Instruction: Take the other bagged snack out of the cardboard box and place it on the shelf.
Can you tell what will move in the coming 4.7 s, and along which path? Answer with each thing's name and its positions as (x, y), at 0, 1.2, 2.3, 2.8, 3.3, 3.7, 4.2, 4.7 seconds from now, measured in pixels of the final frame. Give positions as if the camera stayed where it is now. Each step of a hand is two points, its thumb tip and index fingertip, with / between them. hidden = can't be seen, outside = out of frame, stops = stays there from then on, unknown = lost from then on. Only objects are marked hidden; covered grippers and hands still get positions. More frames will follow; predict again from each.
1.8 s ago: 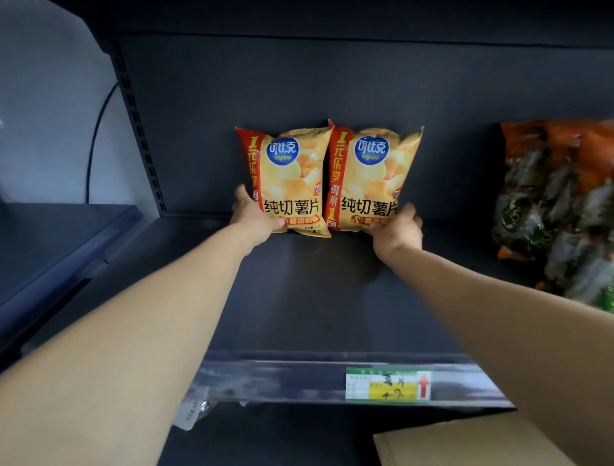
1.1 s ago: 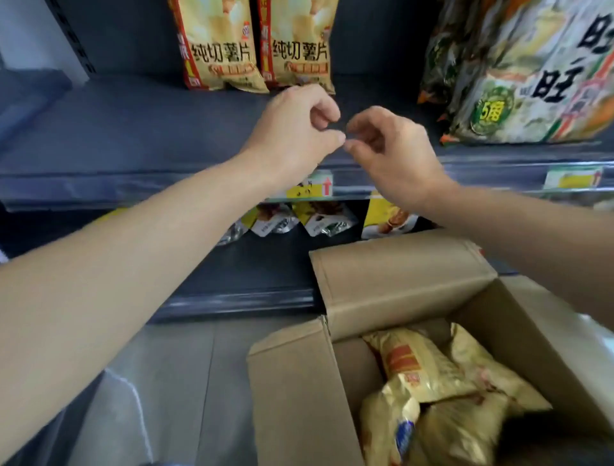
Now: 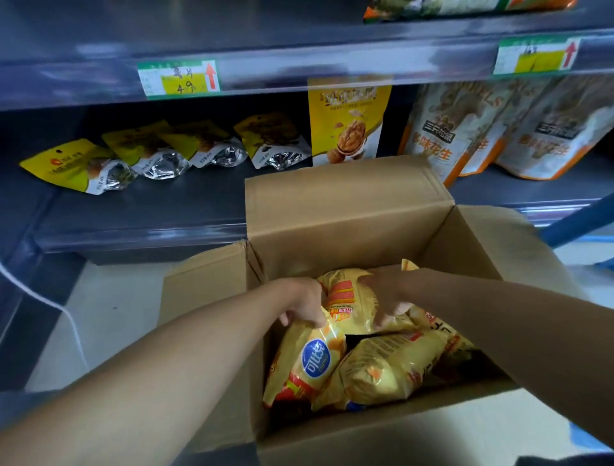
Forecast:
yellow potato chip bag: (307, 356) (309, 320) (143, 57) outside outside outside outside outside
yellow potato chip bag: (353, 300) (349, 275) outside outside outside outside outside outside
left hand: (323, 322)/(312, 314) (296, 330)/(300, 279) outside outside outside outside outside outside
right hand: (375, 329)/(357, 272) (385, 285)/(354, 242) outside outside outside outside outside outside

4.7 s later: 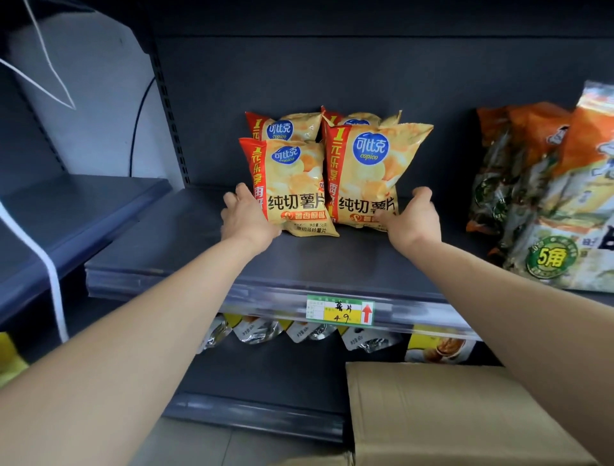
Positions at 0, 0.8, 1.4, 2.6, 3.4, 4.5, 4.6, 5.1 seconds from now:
yellow potato chip bag: (291, 186) (288, 214) (288, 214) (288, 214) (288, 214) hidden hidden hidden
yellow potato chip bag: (368, 174) (376, 114) stops
yellow potato chip bag: outside outside outside outside outside (286, 187) (277, 196) (271, 206)
yellow potato chip bag: outside outside outside outside hidden (411, 190) (403, 192) (407, 204)
left hand: (282, 228)/(245, 191) outside outside outside (384, 366)/(377, 354) (226, 143)/(232, 138) (226, 145)/(232, 146) (285, 193)/(243, 184)
right hand: (378, 209)/(413, 191) outside outside outside (562, 324)/(584, 353) (445, 134)/(430, 131) (445, 146)/(432, 138) (425, 181)/(433, 179)

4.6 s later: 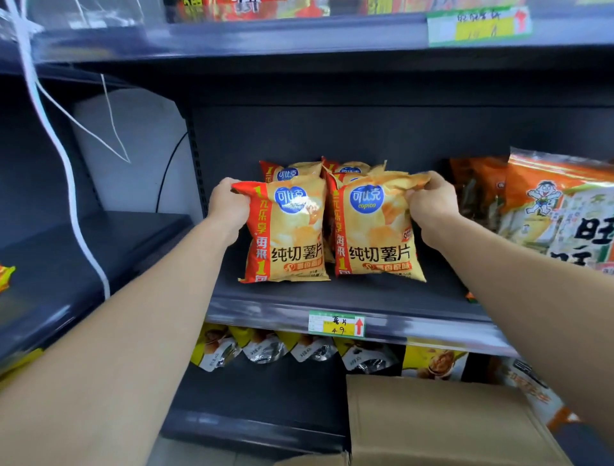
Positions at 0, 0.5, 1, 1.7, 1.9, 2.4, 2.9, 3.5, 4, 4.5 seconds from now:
yellow potato chip bag: (286, 229) (282, 236) (285, 232) (288, 225) (288, 225) (291, 223) (290, 223) (298, 222) (286, 221) (290, 220)
yellow potato chip bag: (375, 226) (379, 233) (374, 230) (364, 221) (367, 223) (366, 220) (365, 219) (374, 221) (373, 222) (363, 218)
left hand: (246, 190)/(251, 191) (292, 227)/(258, 219) (291, 233)/(263, 216) (292, 251)/(270, 221) (293, 253)/(269, 220) (299, 250)/(283, 224) (297, 248)/(297, 233) (302, 252)/(299, 228) (293, 249)/(284, 227) (293, 228)/(291, 222)
right hand: (415, 191)/(406, 185) (402, 217)/(411, 216) (378, 214)/(399, 218) (377, 217)/(393, 209) (378, 224)/(391, 218) (372, 224)/(378, 218) (364, 227)/(363, 227) (376, 232)/(375, 229) (377, 228)/(384, 229) (367, 224)/(386, 218)

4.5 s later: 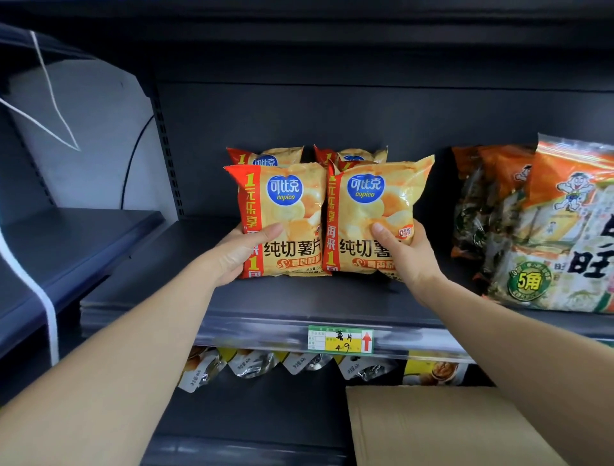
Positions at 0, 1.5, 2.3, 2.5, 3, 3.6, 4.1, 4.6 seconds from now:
yellow potato chip bag: hidden hidden hidden hidden (330, 222) (263, 160) (260, 163) (265, 170)
yellow potato chip bag: (282, 220) (278, 220) (280, 220) (278, 221) (285, 220) (286, 216) (270, 213) (268, 219)
yellow potato chip bag: (372, 218) (379, 227) (381, 227) (382, 230) (376, 234) (379, 240) (387, 245) (387, 245)
left hand: (288, 231)/(282, 221) (272, 221)/(263, 212) (273, 212)/(262, 206) (271, 207)/(254, 201) (260, 176)/(225, 155) (234, 140)/(221, 140) (240, 141)/(240, 153) (248, 145)/(258, 163)
right hand: (373, 223)/(391, 216) (395, 215)/(399, 205) (394, 199)/(425, 189) (401, 200)/(439, 184) (395, 189)/(412, 158) (349, 160)/(348, 149) (290, 172)/(308, 150) (276, 178)/(289, 155)

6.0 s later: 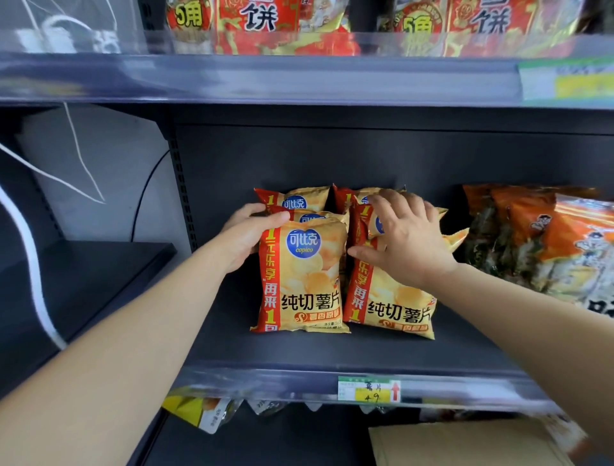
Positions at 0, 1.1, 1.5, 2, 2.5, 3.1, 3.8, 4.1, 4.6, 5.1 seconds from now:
yellow potato chip bag: (303, 275) (317, 271) (313, 275) stops
yellow potato chip bag: (398, 281) (404, 278) (412, 282) (409, 270) (414, 276) stops
orange and white rice cracker pack: (580, 255) (580, 255) (580, 255) (580, 255) (580, 255) (580, 255) (592, 272) (594, 273) (600, 273) outside
left hand: (289, 216)/(271, 208) (290, 209)/(255, 189) (400, 210)/(396, 189) (404, 231)/(399, 217) (406, 245)/(408, 213) (537, 261)/(511, 228) (546, 279)/(514, 247) (565, 278)/(524, 255) (565, 286)/(519, 260) (548, 285)/(518, 249)
right hand: (348, 243)/(370, 190) (394, 269)/(452, 201) (418, 278)/(480, 203) (453, 259)/(462, 251) (446, 268)/(452, 261) (580, 266)/(586, 249) (579, 270)/outside (581, 274)/outside (588, 280)/outside (586, 290)/outside

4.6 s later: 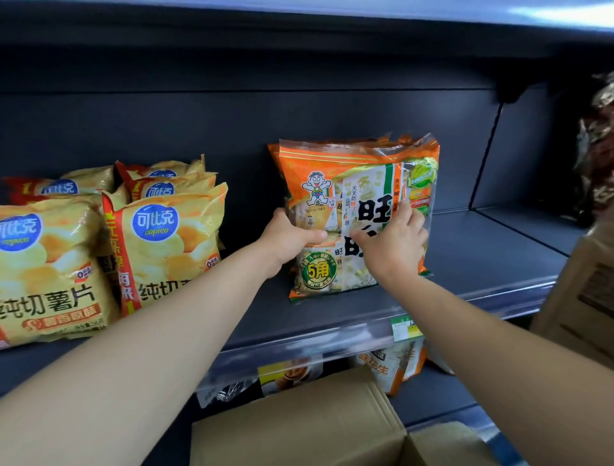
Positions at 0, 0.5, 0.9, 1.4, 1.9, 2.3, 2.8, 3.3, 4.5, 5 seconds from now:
orange and white rice cracker pack: (360, 217) (362, 216) (347, 230) stops
red snow rice cracker pack: outside outside outside outside outside outside outside outside outside (365, 9)
left hand: (330, 235)/(303, 217) (301, 236)/(284, 204) (270, 221)/(283, 199) unknown
right hand: (353, 225)/(405, 198) (341, 235)/(374, 209) (299, 208)/(312, 196) outside unknown

